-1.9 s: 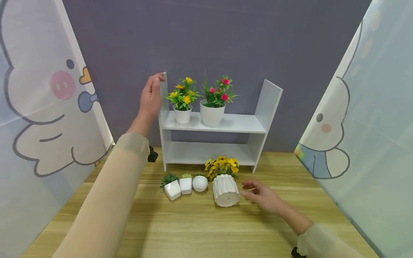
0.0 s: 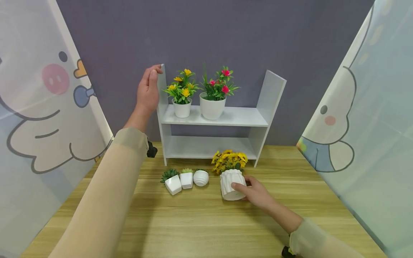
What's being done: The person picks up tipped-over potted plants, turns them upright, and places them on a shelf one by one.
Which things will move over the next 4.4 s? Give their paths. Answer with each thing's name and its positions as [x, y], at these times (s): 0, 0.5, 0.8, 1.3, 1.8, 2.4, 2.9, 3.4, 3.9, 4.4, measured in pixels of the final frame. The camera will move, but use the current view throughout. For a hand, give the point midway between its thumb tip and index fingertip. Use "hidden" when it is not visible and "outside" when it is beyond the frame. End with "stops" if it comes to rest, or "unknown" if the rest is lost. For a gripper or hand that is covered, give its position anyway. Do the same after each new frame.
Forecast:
yellow daisies in ribbed white pot: [232, 178] [237, 179] [239, 179] [239, 178] [240, 176] [240, 172] [240, 169] stops
right hand: [237, 186] [242, 191] [244, 192] [245, 192] [246, 190] [246, 187] [246, 184] [241, 178] [237, 181] [234, 180]

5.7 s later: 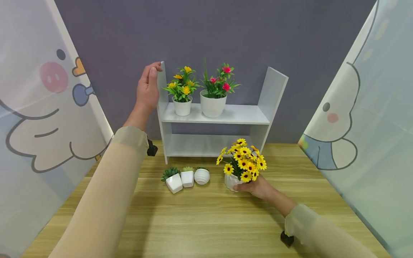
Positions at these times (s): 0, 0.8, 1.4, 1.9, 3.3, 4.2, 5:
yellow daisies in ribbed white pot: [240, 168] [251, 143] [261, 117] [259, 101] [253, 95] stops
right hand: [236, 178] [252, 155] [259, 129] [259, 112] [253, 107] [254, 106] [259, 113]

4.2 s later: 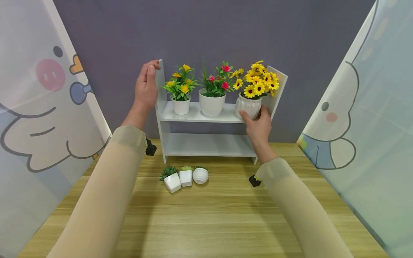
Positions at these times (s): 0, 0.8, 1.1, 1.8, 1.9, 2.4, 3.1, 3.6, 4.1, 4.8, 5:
right hand: [253, 105] [258, 112] [257, 122] [246, 149] [243, 154] [229, 175] [206, 180] [202, 176] [201, 177] [204, 178] [204, 179]

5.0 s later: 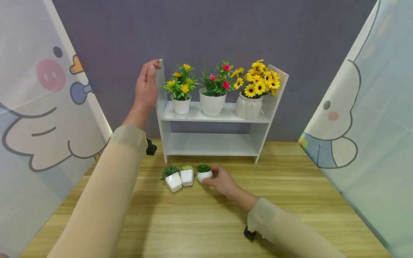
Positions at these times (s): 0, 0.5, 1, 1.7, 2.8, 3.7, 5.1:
green succulent in round white pot: [205, 173] [206, 175] [206, 175] [207, 173] [244, 148] [246, 144] [246, 144]
right hand: [205, 178] [206, 180] [207, 182] [207, 179] [247, 150] [249, 147] [253, 151]

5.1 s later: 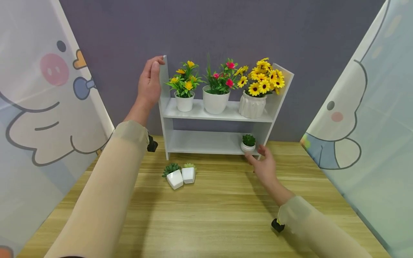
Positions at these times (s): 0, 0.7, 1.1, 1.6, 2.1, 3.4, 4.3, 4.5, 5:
pale green succulent in square white pot: [188, 173] [188, 173] [188, 173] [188, 173] [188, 173] [191, 172] [195, 172] [197, 172] [201, 175]
right hand: [255, 150] [240, 159] [219, 170] [198, 177] [190, 176] [189, 174] [196, 178] [198, 179] [204, 182]

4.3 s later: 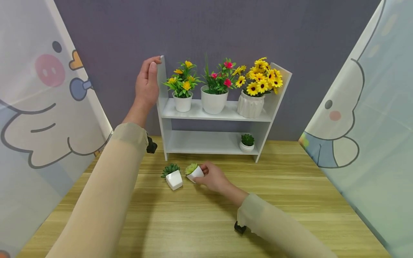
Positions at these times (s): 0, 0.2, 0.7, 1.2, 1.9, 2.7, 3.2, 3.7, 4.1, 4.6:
pale green succulent in square white pot: [194, 173] [196, 173] [200, 175] [203, 176] [206, 169] [214, 149] [216, 146] [216, 143] stops
right hand: [195, 178] [197, 179] [203, 182] [203, 182] [208, 173] [216, 150] [218, 146] stops

